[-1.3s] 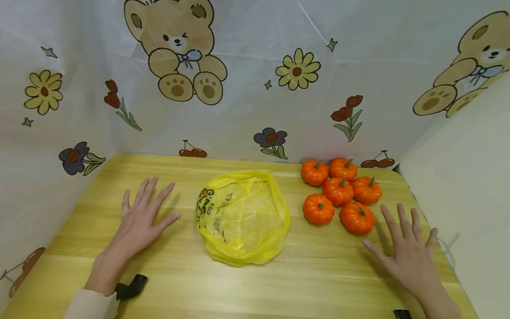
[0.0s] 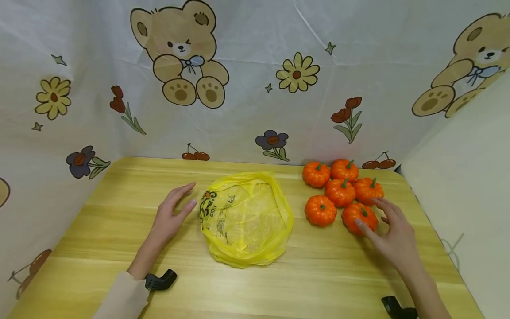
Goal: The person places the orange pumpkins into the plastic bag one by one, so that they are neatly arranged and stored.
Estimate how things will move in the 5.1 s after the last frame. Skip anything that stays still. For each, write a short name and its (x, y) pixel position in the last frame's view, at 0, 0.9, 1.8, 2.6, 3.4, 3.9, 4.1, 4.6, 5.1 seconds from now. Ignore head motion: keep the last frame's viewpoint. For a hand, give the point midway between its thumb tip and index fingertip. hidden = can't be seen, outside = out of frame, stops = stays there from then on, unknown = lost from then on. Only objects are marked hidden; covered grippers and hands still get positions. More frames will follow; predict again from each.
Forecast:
small orange pumpkin: (359, 219) (358, 218) (358, 218) (368, 207) (338, 186) (315, 177) (305, 173) (274, 164) (251, 161)
left hand: (196, 193) (208, 198) (214, 204) stops
right hand: (368, 211) (361, 216) (360, 216) (372, 200) (343, 184) (319, 174) (309, 171) (277, 161) (253, 159)

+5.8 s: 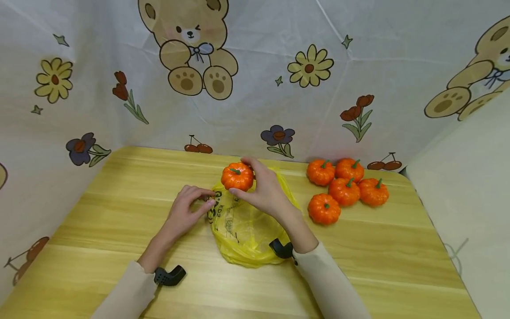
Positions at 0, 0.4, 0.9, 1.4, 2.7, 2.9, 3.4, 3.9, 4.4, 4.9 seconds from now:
small orange pumpkin: (237, 177) (236, 183) (233, 191) stops
right hand: (238, 175) (236, 182) (233, 191) (234, 189) (285, 186) (296, 189) (319, 192) (341, 198) (339, 201) (329, 207)

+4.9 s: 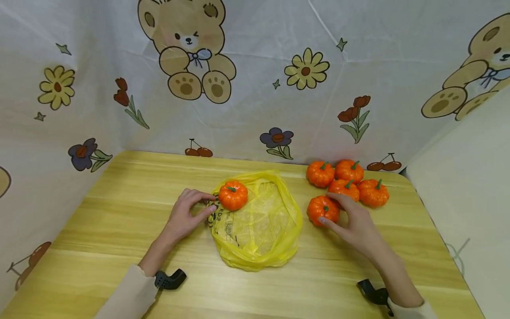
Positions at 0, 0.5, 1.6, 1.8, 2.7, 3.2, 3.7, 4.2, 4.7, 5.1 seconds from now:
small orange pumpkin: (323, 211) (321, 214) (315, 201) (310, 199) (284, 191) (273, 188) (262, 185) (252, 196) (242, 208) (236, 222)
right hand: (328, 208) (323, 212) (315, 199) (310, 197) (284, 190) (272, 185) (261, 183) (250, 194) (241, 207) (232, 222)

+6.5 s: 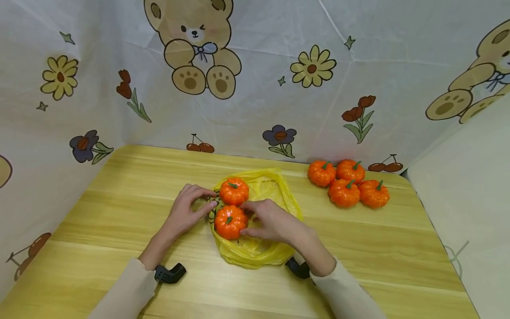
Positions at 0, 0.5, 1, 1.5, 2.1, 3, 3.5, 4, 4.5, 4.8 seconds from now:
right hand: (243, 224) (240, 225) (243, 225) (254, 213) (281, 191) (334, 178) (352, 174) (377, 173) (386, 177) (384, 181)

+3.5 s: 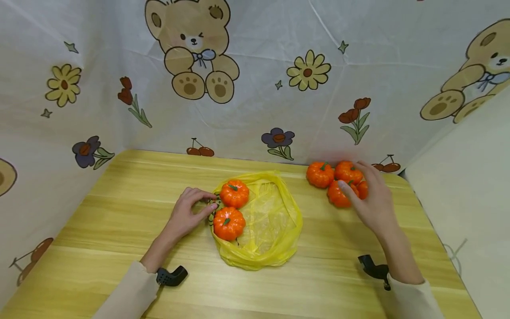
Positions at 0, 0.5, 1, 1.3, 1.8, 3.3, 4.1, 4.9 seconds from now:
small orange pumpkin: (364, 190) (364, 190) (364, 190) (364, 190) (371, 191) (368, 180) (345, 181) (320, 189)
right hand: (350, 174) (374, 173) (383, 177) (381, 181) (376, 187) (372, 177) (348, 181) (323, 189)

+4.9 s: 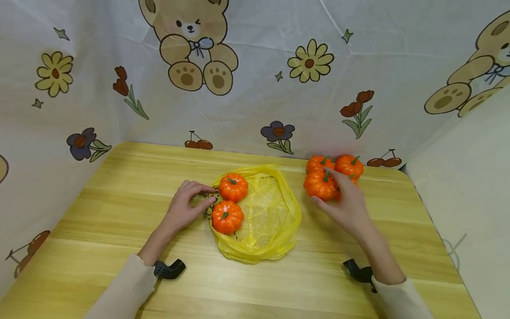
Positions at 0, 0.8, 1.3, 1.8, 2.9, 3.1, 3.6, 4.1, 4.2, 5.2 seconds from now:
small orange pumpkin: (320, 185) (301, 192) (292, 197) (285, 201) (270, 216) (266, 220) (259, 230) (253, 237) stops
right hand: (323, 184) (303, 191) (292, 196) (286, 200) (269, 216) (265, 220) (258, 230) (255, 234) (256, 234) (318, 181)

